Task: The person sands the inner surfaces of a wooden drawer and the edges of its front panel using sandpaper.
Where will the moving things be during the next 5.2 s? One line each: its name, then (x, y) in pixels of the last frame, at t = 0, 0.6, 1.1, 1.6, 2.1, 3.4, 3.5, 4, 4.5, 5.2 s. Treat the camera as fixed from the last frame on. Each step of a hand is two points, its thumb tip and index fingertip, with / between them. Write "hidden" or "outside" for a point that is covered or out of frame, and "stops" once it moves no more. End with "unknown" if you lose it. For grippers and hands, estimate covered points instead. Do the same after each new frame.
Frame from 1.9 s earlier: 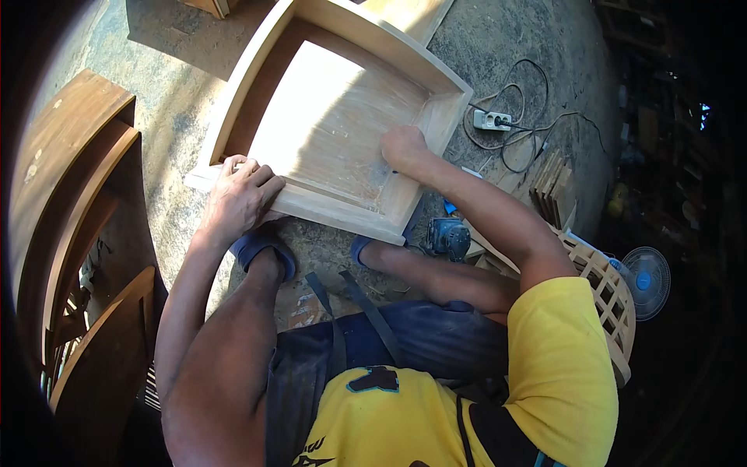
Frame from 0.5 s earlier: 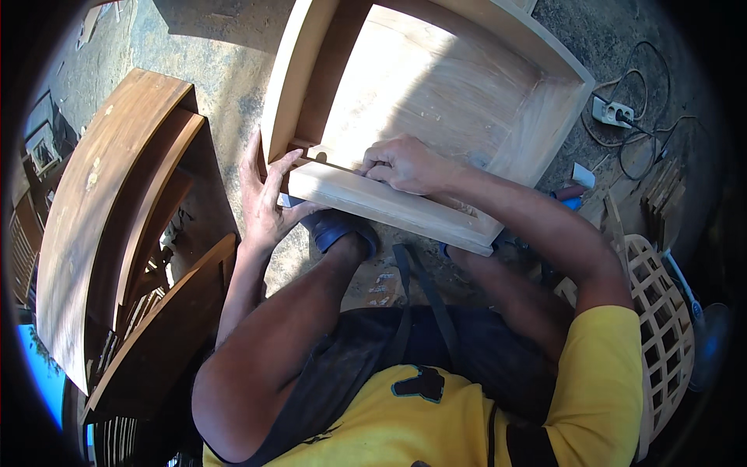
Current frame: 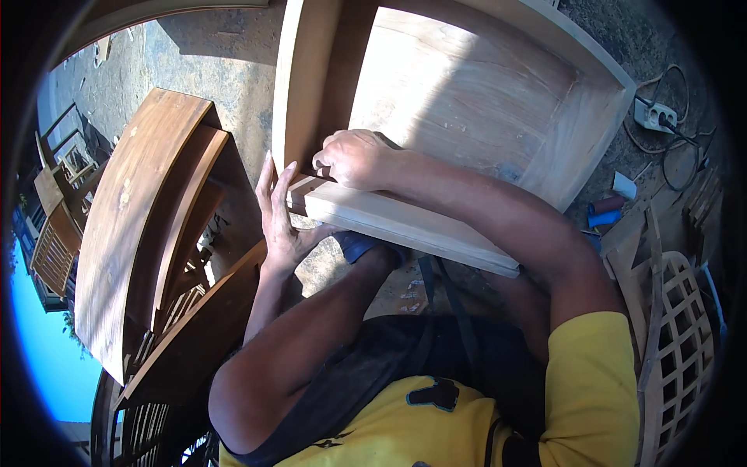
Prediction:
pale unfinished wooden drawer: (449, 117) (442, 127) (437, 133) (431, 131) (426, 125) (437, 108) (433, 105) (426, 94) (436, 120) (429, 111)
folded blue-backed sandpaper: (322, 172) (418, 200) (463, 211) (459, 196) (450, 196) (471, 162) (411, 146) (379, 139) (492, 168) (327, 134)
left hand: (347, 223)/(290, 163) (347, 221)/(289, 159) (342, 217)/(295, 158) (342, 216)/(308, 160) (346, 215)/(315, 162) (346, 191)/(307, 138) (347, 190)/(310, 138) (340, 176)/(298, 132) (346, 178)/(288, 133) (326, 163)/(284, 129)
right hand: (327, 172)/(322, 171) (426, 203)/(417, 204) (459, 204)/(454, 198) (459, 195)/(455, 183) (453, 200)/(466, 200) (463, 157)/(466, 159) (406, 147)/(413, 152) (374, 142)/(380, 139) (476, 174)/(494, 166) (321, 141)/(341, 140)

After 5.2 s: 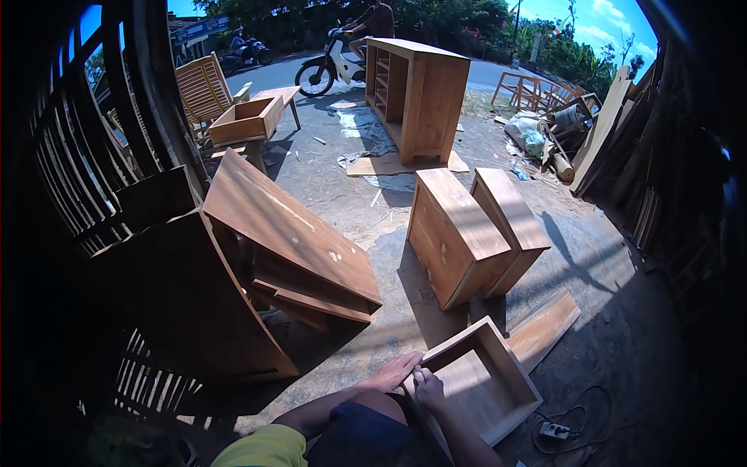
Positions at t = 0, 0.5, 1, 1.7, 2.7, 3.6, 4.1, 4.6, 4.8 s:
pale unfinished wooden drawer: (473, 385) (471, 385) (470, 396) (461, 397) (465, 390) (469, 391) (461, 392) (466, 395) (467, 395)
folded blue-backed sandpaper: (418, 372) (430, 395) (444, 426) (479, 441) (440, 426) (413, 379) (455, 456) (453, 444) (512, 448)
left hand: (411, 380)/(423, 354) (410, 382)/(423, 351) (414, 382)/(424, 371) (403, 410)/(414, 397) (404, 397)/(403, 358) (408, 396)/(403, 365) (399, 391)/(399, 362) (394, 378)/(391, 343) (402, 390)/(416, 351)
right hand: (416, 372)/(416, 380) (429, 393)/(429, 399) (441, 420)/(441, 424) (474, 453)/(473, 454) (438, 435)/(436, 427) (409, 387)/(410, 379) (454, 464)/(449, 451) (449, 456)/(449, 445) (505, 454)/(509, 451)

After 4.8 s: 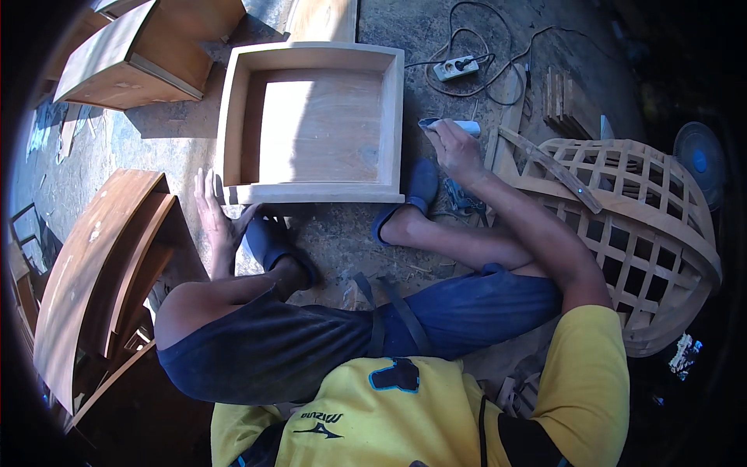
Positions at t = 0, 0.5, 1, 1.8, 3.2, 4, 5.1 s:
folded blue-backed sandpaper: (430, 124) (414, 88) (408, 51) (230, 133) (265, 50) (374, 59) (393, 84)
left hand: (257, 202)/(209, 171) (293, 203)/(278, 185) (297, 208)/(282, 188) (296, 198)/(295, 188) (301, 208)/(292, 191) (296, 211)/(289, 193) (288, 198)/(289, 189)
right hand: (429, 136)/(430, 130) (407, 108)/(399, 102) (409, 55)/(405, 49) (237, 150)/(225, 150) (277, 53)/(268, 57) (384, 74)/(387, 74) (389, 109)/(395, 109)

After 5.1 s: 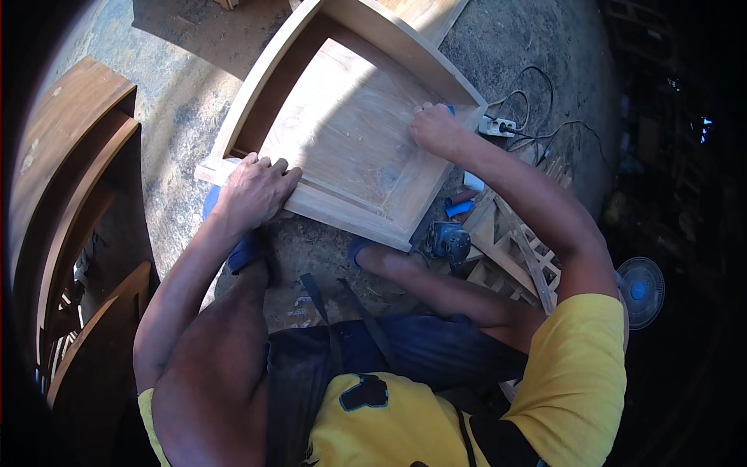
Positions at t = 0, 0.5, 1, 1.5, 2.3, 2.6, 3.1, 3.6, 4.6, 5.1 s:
pale unfinished wooden drawer: (344, 123) (358, 115) (358, 109) (369, 120) (363, 110) (363, 108) (359, 107) (371, 112) (363, 109) (358, 113)
folded blue-backed sandpaper: (441, 110) (455, 107) (433, 116) (376, 88) (321, 48) (319, 37) hidden hidden (322, 16) (290, 79)
left hand: (283, 188)/(286, 177) (288, 189)/(289, 176) (286, 197)/(288, 173) (307, 193)/(311, 131) (242, 126)/(238, 82) (245, 127)/(240, 84) (235, 131)/(231, 87) (249, 124)/(245, 83) (240, 125)/(238, 82) (238, 133)/(232, 90)
right hand: (422, 132)/(427, 134) (431, 123)/(435, 127) (417, 151)/(421, 151) (384, 73)/(382, 78) (310, 37)/(330, 32) (318, 33)/(322, 32) (310, 28)/(305, 29) (323, 20)/(319, 27) (316, 20)/(310, 22) (299, 48)/(293, 52)

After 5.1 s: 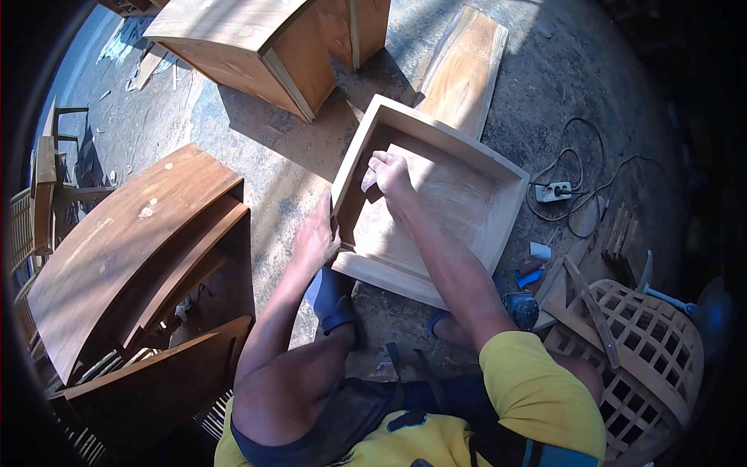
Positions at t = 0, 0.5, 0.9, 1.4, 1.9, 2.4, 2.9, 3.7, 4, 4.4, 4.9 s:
pale unfinished wooden drawer: (426, 204) (440, 196) (435, 202) (440, 199) (433, 202) (428, 201) (430, 199) (431, 203) (441, 199) (430, 203) (425, 205)
folded blue-backed sandpaper: (370, 177) (379, 175) (388, 131) (394, 131) (396, 135) (398, 139) (382, 162) (356, 237) (379, 184) (417, 102) (388, 90)
left hand: (332, 223)/(324, 189) (346, 220)/(339, 185) (342, 219)/(335, 184) (348, 219)/(340, 184) (348, 217)/(342, 180) (341, 215)/(332, 179) (341, 219)/(333, 186) (338, 213)/(328, 184) (349, 206)/(341, 182) (340, 209)/(330, 187) (342, 214)/(334, 196)
right hand: (373, 151)/(369, 154) (377, 184)/(375, 183) (392, 115)/(389, 119) (397, 116)/(394, 120) (400, 135)/(405, 139) (393, 139)/(391, 146) (378, 171)/(379, 176) (364, 237)/(356, 232) (398, 128)/(396, 131) (414, 91)/(409, 83) (378, 109)/(380, 102)

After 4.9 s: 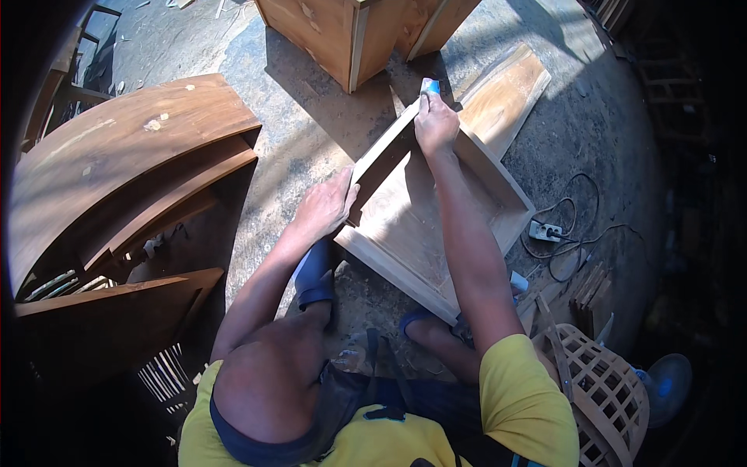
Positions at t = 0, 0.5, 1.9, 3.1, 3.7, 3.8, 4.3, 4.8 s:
pale unfinished wooden drawer: (434, 204) (428, 210) (436, 214) (438, 217) (436, 215) (441, 218) (436, 211) (475, 225)
folded blue-backed sandpaper: (430, 90) (385, 126) (408, 257) (361, 226) (460, 257) (488, 234) (485, 267) (528, 281)
left hand: (350, 190)/(346, 170) (293, 219)/(295, 205) (334, 216)/(318, 176) (324, 225)/(310, 175) (337, 211)/(323, 173) (339, 214)/(324, 174) (370, 271)/(390, 243) (442, 256)/(431, 219)
right hand: (414, 103)/(417, 98) (384, 147)/(379, 132) (421, 283)/(414, 270) (372, 250)/(364, 240) (458, 266)/(460, 263) (481, 242)/(482, 241) (481, 281)/(483, 279) (536, 280)/(532, 281)

